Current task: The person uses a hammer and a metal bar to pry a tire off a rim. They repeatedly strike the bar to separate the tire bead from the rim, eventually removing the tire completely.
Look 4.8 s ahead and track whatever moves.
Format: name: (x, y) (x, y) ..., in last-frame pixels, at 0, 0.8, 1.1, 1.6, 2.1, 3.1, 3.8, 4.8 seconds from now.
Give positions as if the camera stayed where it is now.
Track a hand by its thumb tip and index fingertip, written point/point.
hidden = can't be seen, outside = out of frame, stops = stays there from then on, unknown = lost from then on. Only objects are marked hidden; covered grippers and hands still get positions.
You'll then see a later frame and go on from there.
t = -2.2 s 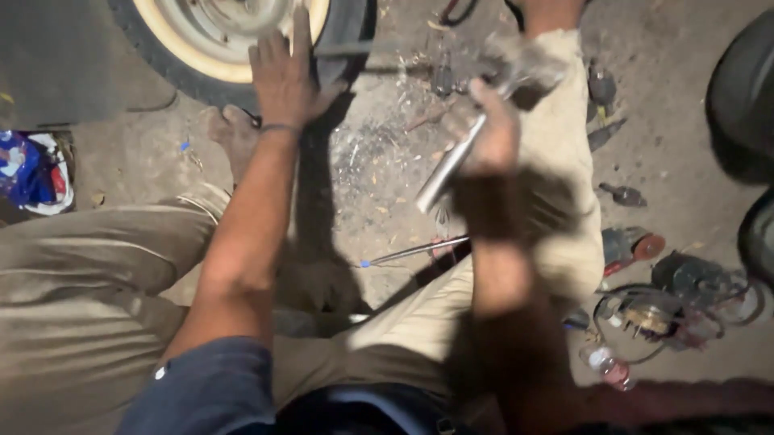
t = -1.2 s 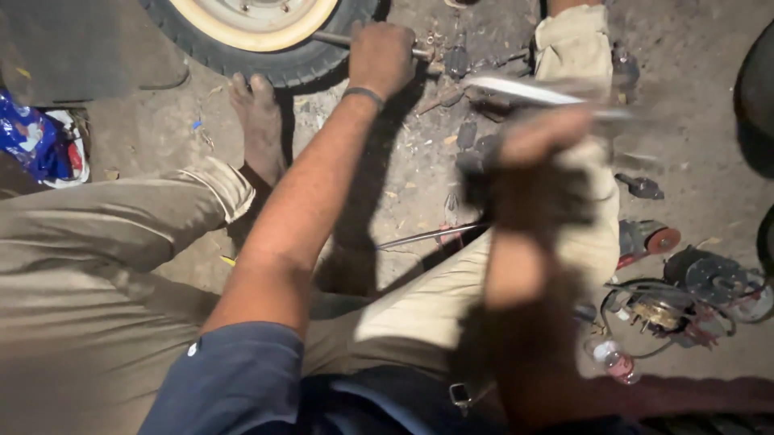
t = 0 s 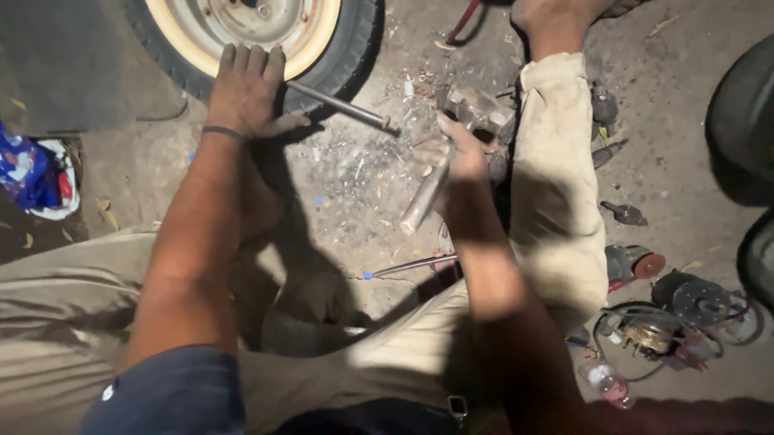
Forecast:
metal hammer: (450, 147) (632, 152) (460, 134) (424, 145) (402, 166) (652, 138) (620, 128) (481, 148)
metal pry bar: (339, 104) (379, 61) (364, 76) (351, 94) (339, 102) (418, 52) (386, 86) (352, 120)
wheel with tire: (248, 24) (242, 35) (242, 35) (242, 35) (242, 35) (262, 12) (263, 25) (263, 25)
cream rim ring: (244, 27) (239, 38) (239, 38) (239, 38) (239, 38) (258, 12) (258, 26) (258, 26)
left hand: (305, 126)/(275, 52) (418, 54)/(417, 51) (402, 86)/(401, 81) (381, 109)/(382, 104) (374, 116)/(377, 113) (392, 74)/(365, 7) (420, 92)/(424, 82) (386, 131)/(391, 127)
right hand: (442, 119)/(436, 132) (625, 107)/(603, 128) (459, 105)/(462, 124) (412, 128)/(417, 138) (392, 147)/(394, 158) (640, 111)/(616, 143) (617, 102)/(603, 105) (504, 116)/(494, 128)

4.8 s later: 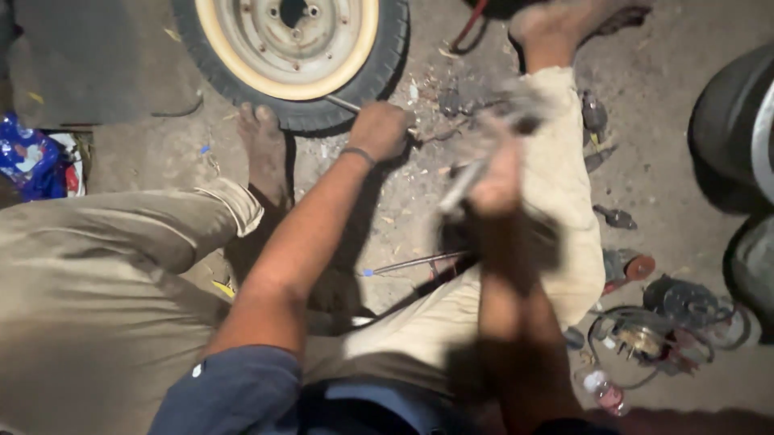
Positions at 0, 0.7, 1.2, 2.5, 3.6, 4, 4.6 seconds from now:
metal hammer: (490, 147) (449, 137) (455, 140) (431, 155) (488, 134) (543, 127) (447, 130)
metal pry bar: (373, 116) (361, 120) (361, 120) (368, 108) (265, 96) (265, 96) (381, 92)
wheel with tire: (290, 29) (290, 26) (286, 39) (284, 39) (294, 8) (294, 6) (286, 32)
cream rim ring: (288, 30) (287, 28) (281, 38) (281, 41) (293, 1) (292, 0) (283, 32)
left hand: (398, 133)/(402, 129) (325, 130)/(317, 64) (346, 143)/(326, 76) (395, 118)/(397, 117) (331, 134)/(323, 65) (363, 96)/(343, 31) (412, 98)/(414, 93)
right hand: (512, 118)/(503, 129) (433, 129)/(434, 136) (447, 125)/(437, 130) (411, 150)/(416, 159) (484, 103)/(486, 130) (545, 92)/(537, 109) (447, 117)/(446, 140)

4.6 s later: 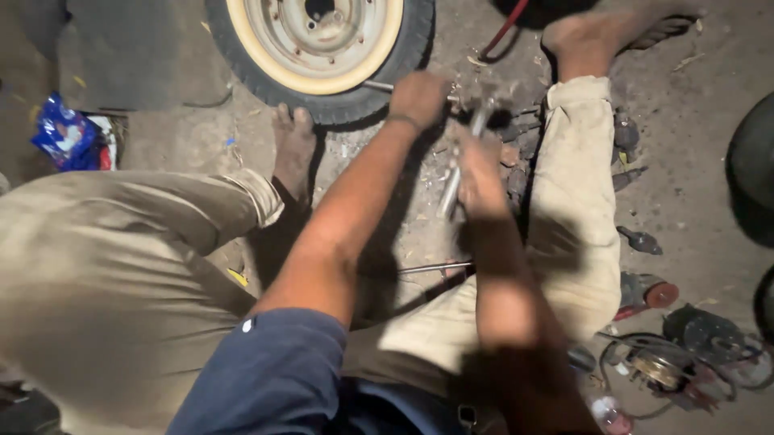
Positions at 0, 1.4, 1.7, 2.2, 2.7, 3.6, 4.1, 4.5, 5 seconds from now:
metal hammer: (472, 135) (487, 145) (510, 144) (628, 156) (480, 156) (492, 178) (473, 149) (503, 151) (448, 149)
metal pry bar: (409, 92) (383, 114) (383, 114) (437, 25) (401, 85) (371, 98) (308, 135) (347, 138) (369, 191)
wheel with tire: (318, 27) outside outside (314, 38) stops
cream rim ring: (316, 27) outside outside (310, 39) stops
left hand: (438, 101)/(441, 95) (353, 124)/(342, 48) (351, 134)/(355, 59) (447, 30)/(453, 6) (436, 94)/(439, 90) (413, 104)/(411, 107) (342, 157)/(337, 157) (397, 140)/(400, 137) (385, 132)/(382, 121)
right hand: (472, 122)/(470, 145) (492, 112)/(488, 139) (517, 115)/(512, 142) (663, 131)/(632, 147) (473, 132)/(477, 145) (489, 142)/(484, 159) (464, 113)/(469, 137) (498, 112)/(503, 136) (430, 147)/(448, 150)

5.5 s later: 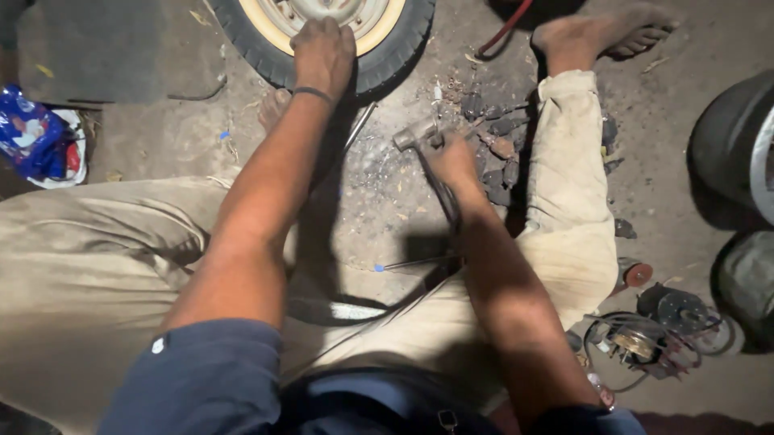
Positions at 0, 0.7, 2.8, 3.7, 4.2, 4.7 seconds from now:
wheel with tire: (324, 17) (328, 31) (332, 60) hidden hidden hidden
cream rim ring: (322, 18) (325, 29) (160, 117) stops
left hand: (348, 38)/(342, 32) (347, 78)/(344, 77) (327, 77)/(325, 53) unknown
right hand: (417, 143)/(428, 134) (358, 39)/(364, 53) (457, 106)/(471, 101) (488, 108)/(496, 110) (468, 105)/(476, 106) (443, 120)/(463, 121)

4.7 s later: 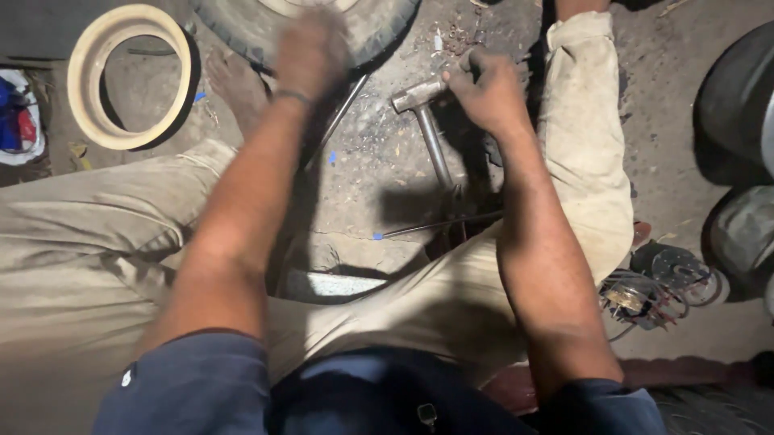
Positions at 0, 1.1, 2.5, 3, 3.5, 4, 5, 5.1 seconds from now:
metal hammer: (428, 123) (428, 123) (432, 136) (436, 144) (450, 132) (473, 103) (560, 99) (743, 135)
metal pry bar: (341, 115) (417, 34) hidden (432, 8) (419, 12) (401, 21) (437, 25) (436, 21)
right hand: (446, 73)/(467, 74) (438, 70)/(442, 54) (407, 98)/(412, 87) (414, 138)/(432, 122) (429, 97)/(430, 97) (445, 119)/(462, 106) (532, 93)/(526, 104) (682, 130)/(664, 141)

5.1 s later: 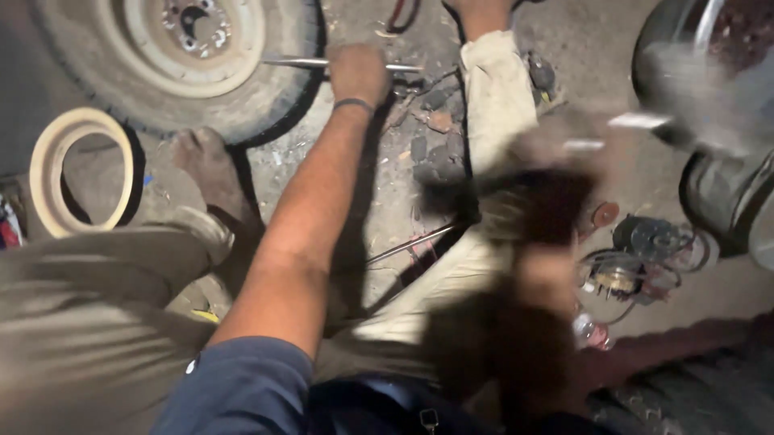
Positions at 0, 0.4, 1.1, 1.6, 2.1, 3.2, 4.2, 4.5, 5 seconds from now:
metal hammer: (635, 123) (638, 196) (481, 142) (535, 112) (519, 121) (419, 128) (383, 145) (426, 124) (536, 121)
metal pry bar: (343, 65) (339, 89) (320, 73) (323, 55) (323, 61) (313, 74) (294, 99) (312, 94) (312, 94)
left hand: (374, 61)/(372, 66) (368, 98)/(365, 94) (347, 78)/(345, 72) (367, 46)/(359, 45) (360, 60)/(354, 56) (351, 76)/(348, 74) (356, 109)/(350, 103) (294, 104)/(262, 53) (313, 63)/(261, 21)
right hand: (590, 122)/(577, 135) (666, 191)/(629, 207) (454, 121)/(445, 138) (518, 103)/(510, 113) (519, 96)/(506, 108) (417, 105)/(420, 116) (378, 133)/(388, 147) (407, 103)/(417, 123) (552, 99)/(542, 120)

